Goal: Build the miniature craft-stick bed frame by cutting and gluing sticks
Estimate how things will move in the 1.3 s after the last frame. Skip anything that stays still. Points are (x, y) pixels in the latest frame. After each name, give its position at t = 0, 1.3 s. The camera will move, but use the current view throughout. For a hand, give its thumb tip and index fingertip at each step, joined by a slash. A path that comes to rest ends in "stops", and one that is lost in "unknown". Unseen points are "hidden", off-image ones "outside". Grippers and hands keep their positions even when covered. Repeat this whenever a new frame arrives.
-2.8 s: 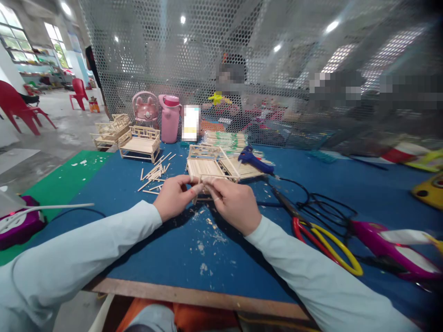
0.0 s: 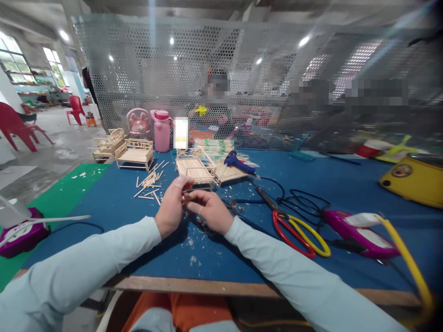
right hand: (184, 205)/(185, 203) (195, 200)/(194, 202)

